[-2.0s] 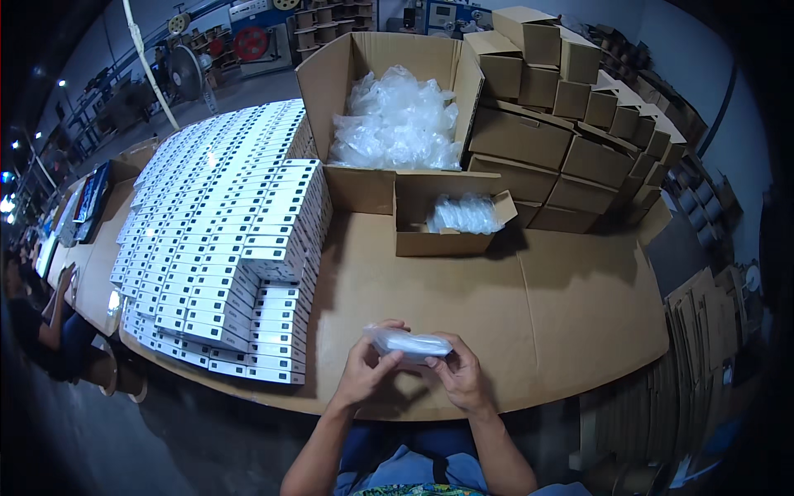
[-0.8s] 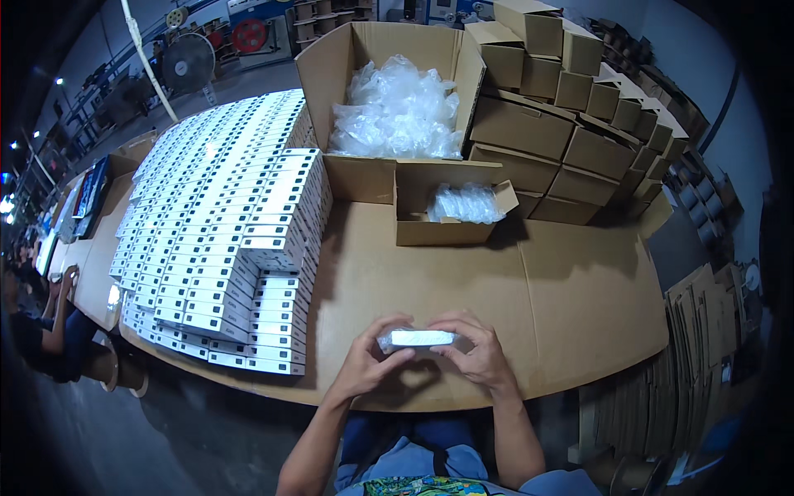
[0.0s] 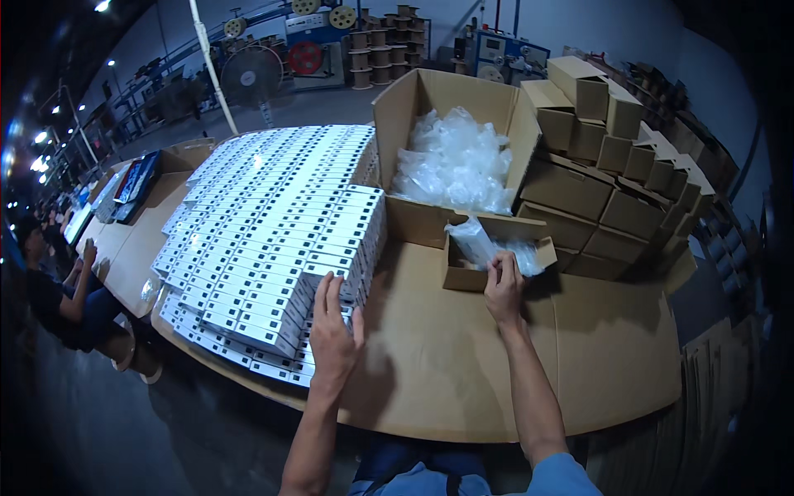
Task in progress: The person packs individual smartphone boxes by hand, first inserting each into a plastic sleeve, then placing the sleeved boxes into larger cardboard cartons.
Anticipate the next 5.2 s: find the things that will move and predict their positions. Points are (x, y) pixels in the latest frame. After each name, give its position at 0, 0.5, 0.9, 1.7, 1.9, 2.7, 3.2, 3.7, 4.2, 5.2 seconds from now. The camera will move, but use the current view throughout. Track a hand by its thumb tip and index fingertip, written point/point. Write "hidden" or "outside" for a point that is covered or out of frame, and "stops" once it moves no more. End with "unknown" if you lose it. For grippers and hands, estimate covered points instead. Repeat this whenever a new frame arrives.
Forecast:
white box with red logo: (333, 289) (329, 295) (362, 322) (471, 341) (490, 339) (493, 336) (465, 355) (465, 366) (461, 365) (463, 371)
clear plastic sleeve: hidden hidden hidden hidden hidden (423, 220) (440, 382) (442, 391) (442, 391) (433, 389)
left hand: (354, 311)/(338, 280) (345, 313)/(337, 288) (359, 348)/(355, 344) (431, 296)/(428, 294) (420, 184)/(416, 167) (407, 219)/(407, 224) (424, 370)/(421, 366) (425, 367)/(423, 373) (411, 380)/(414, 354) (392, 342)/(426, 360)
right hand: (492, 265)/(497, 262) (492, 263)/(496, 256) (488, 263)/(492, 258) (480, 347)/(481, 331) (490, 354)/(484, 345) (483, 364)/(488, 339) (463, 372)/(466, 370) (459, 383)/(460, 384) (482, 369)/(473, 368) (458, 389)/(458, 387)

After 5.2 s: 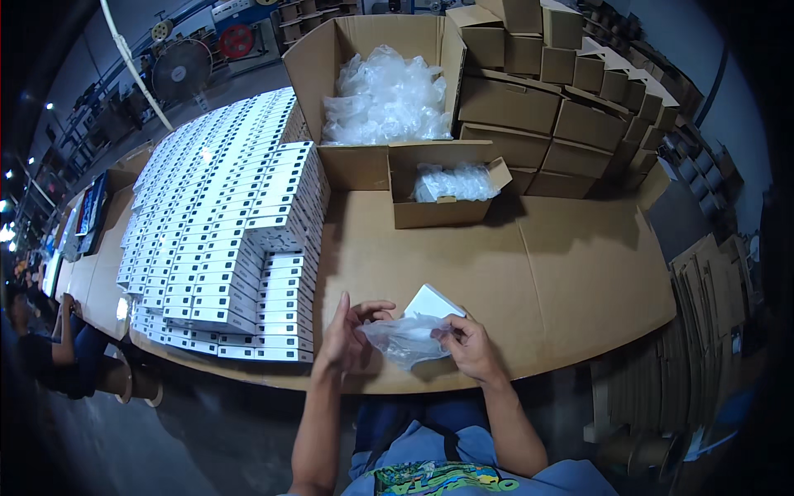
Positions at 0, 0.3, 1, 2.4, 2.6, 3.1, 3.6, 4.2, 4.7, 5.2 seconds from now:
white box with red logo: (433, 315) (435, 320) (434, 331) (444, 305) (485, 268) (440, 289) (410, 294) (410, 311) (412, 311) (417, 317)
clear plastic sleeve: (406, 340) (415, 347) (409, 364) (407, 319) (413, 327) (416, 328) (415, 327) (410, 311) (412, 310) (416, 319)
left hand: (350, 296)/(392, 309) (407, 335)/(411, 324) (404, 351)/(416, 338) (417, 332)/(401, 301) (420, 337)/(406, 315) (420, 336)/(415, 319) (381, 302)/(400, 300) (373, 297)/(378, 267) (373, 293)/(393, 274) (397, 315)/(404, 315)
right hand: (432, 335)/(432, 333) (435, 338)/(434, 338) (434, 353)/(435, 347) (442, 329)/(445, 317) (484, 289)/(493, 261) (453, 291)/(467, 270) (447, 299)/(447, 273) (444, 309)/(445, 304) (424, 318)/(430, 294) (435, 321)/(432, 307)

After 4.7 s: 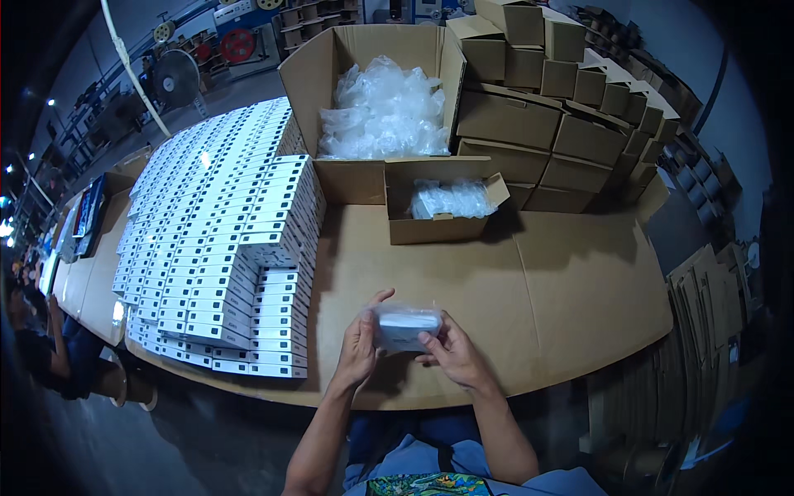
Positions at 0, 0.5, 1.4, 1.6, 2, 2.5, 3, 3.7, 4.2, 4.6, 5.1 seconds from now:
white box with red logo: (407, 329) (412, 335) (418, 333) (418, 334) (412, 269) (430, 188) (423, 197) hidden hidden hidden hidden
clear plastic sleeve: (407, 327) (411, 336) (418, 333) (418, 334) (412, 267) (430, 184) (423, 195) hidden hidden hidden hidden
white box with red logo: hidden hidden hidden hidden hidden (272, 260) (272, 253) (358, 289) (437, 290) (458, 299) (468, 250)
left hand: (368, 311)/(388, 291) (392, 332)/(399, 332) (413, 343)/(411, 322) (416, 341)/(407, 322) (350, 296)/(340, 284) (283, 271)/(263, 244) (280, 271)/(265, 245) (361, 315)/(327, 281) (369, 170)/(367, 180) (379, 94)/(368, 90) (343, 75)/(340, 73)
right hand: (419, 335)/(425, 311) (430, 338)/(426, 325) (432, 345)/(432, 322) (435, 342)/(428, 326) (435, 281)/(441, 263) (438, 206)/(450, 208) (428, 211)/(433, 203) (407, 290)/(417, 250) (445, 303)/(442, 288) (463, 317)/(457, 299) (476, 264)/(463, 245)

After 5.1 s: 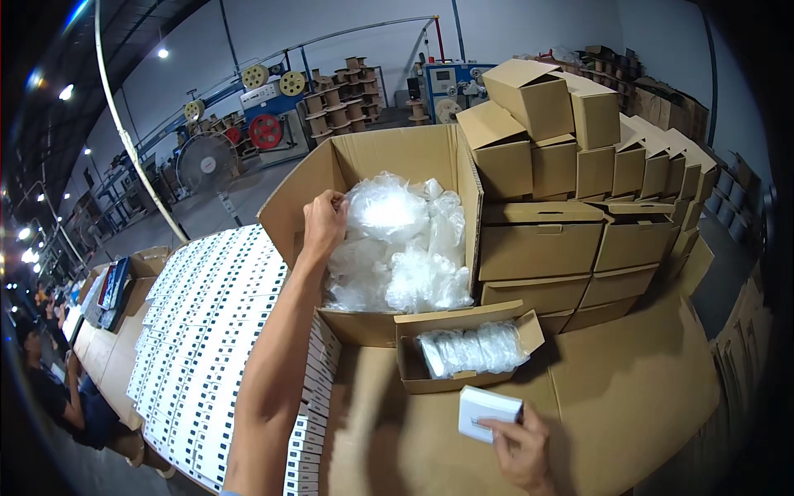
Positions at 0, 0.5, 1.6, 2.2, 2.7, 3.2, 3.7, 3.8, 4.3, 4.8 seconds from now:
white box with red logo: (489, 415) (412, 207) (384, 217) (456, 429) outside outside outside outside outside outside
clear plastic sleeve: (381, 211) (368, 222) (363, 239) (420, 429) outside outside outside outside outside outside
left hand: (346, 201)/(342, 198) (330, 207)/(337, 217) (333, 211)/(343, 221) (385, 432)/(382, 413) outside/(397, 493) outside outside outside outside/(402, 487) outside
right hand: (497, 428)/(483, 413) (399, 232)/(400, 217) (364, 255)/(381, 230) (445, 442)/(454, 443) outside outside outside outside outside outside

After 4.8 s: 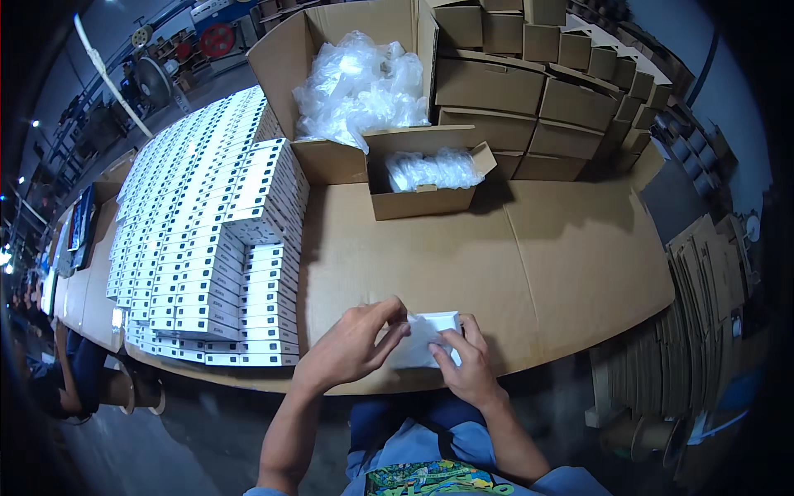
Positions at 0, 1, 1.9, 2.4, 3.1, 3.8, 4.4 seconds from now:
white box with red logo: (434, 335) (445, 306) (420, 306) (406, 306) (396, 303) stops
clear plastic sleeve: (417, 341) (404, 328) (410, 340) (407, 339) (398, 322) (394, 294) (398, 300)
left hand: (406, 329)/(398, 319) (411, 346)/(389, 316) (412, 351)/(405, 323) (377, 319)/(394, 318) (357, 301)/(375, 289) (345, 289)/(373, 282) (384, 304)/(386, 298)
right hand: (432, 347)/(439, 341) (445, 340)/(450, 315) (438, 297)/(452, 275) (417, 289)/(425, 275) (431, 295)/(428, 290) (418, 300)/(420, 276) (414, 304)/(409, 295)

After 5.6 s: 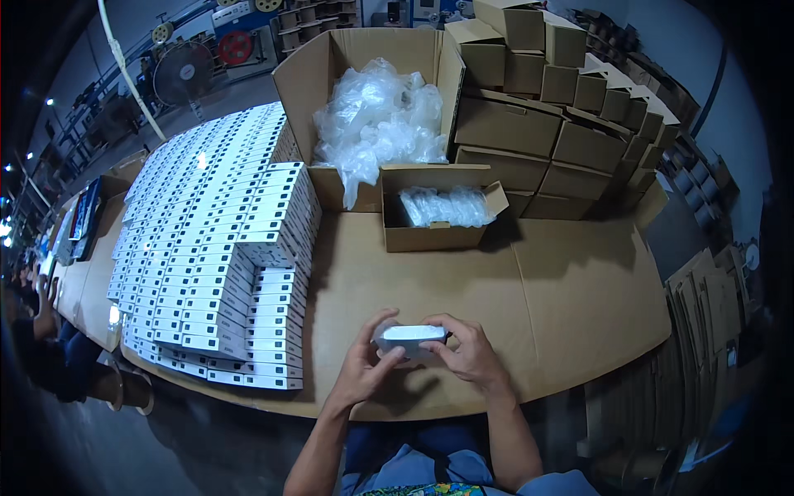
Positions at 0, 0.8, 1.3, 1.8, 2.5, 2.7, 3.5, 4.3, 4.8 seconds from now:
white box with red logo: (411, 339) (409, 330) (411, 204) (421, 212) hidden hidden hidden hidden hidden
clear plastic sleeve: (409, 340) (409, 330) (411, 201) (420, 211) hidden hidden hidden hidden hidden
white box with red logo: hidden hidden hidden hidden (288, 287) (363, 300) (480, 290) (418, 205) (433, 303)
clear plastic sleeve: hidden hidden hidden hidden hidden hidden (339, 123) (374, 243) (394, 354)
left hand: (398, 344)/(390, 312) (392, 330)/(393, 320) (310, 303)/(288, 273) (294, 279)/(262, 244) (297, 328)/(288, 306) (365, 345)/(360, 327) (329, 127)/(324, 109) (350, 250)/(355, 246) (370, 339)/(378, 338)
right hand: (426, 346)/(422, 326) (429, 331)/(427, 314) (418, 222)/(428, 215) (401, 226)/(406, 222) (392, 260)/(407, 227) (420, 294)/(406, 275) (476, 319)/(472, 293) (413, 246)/(412, 225) (430, 329)/(426, 332)

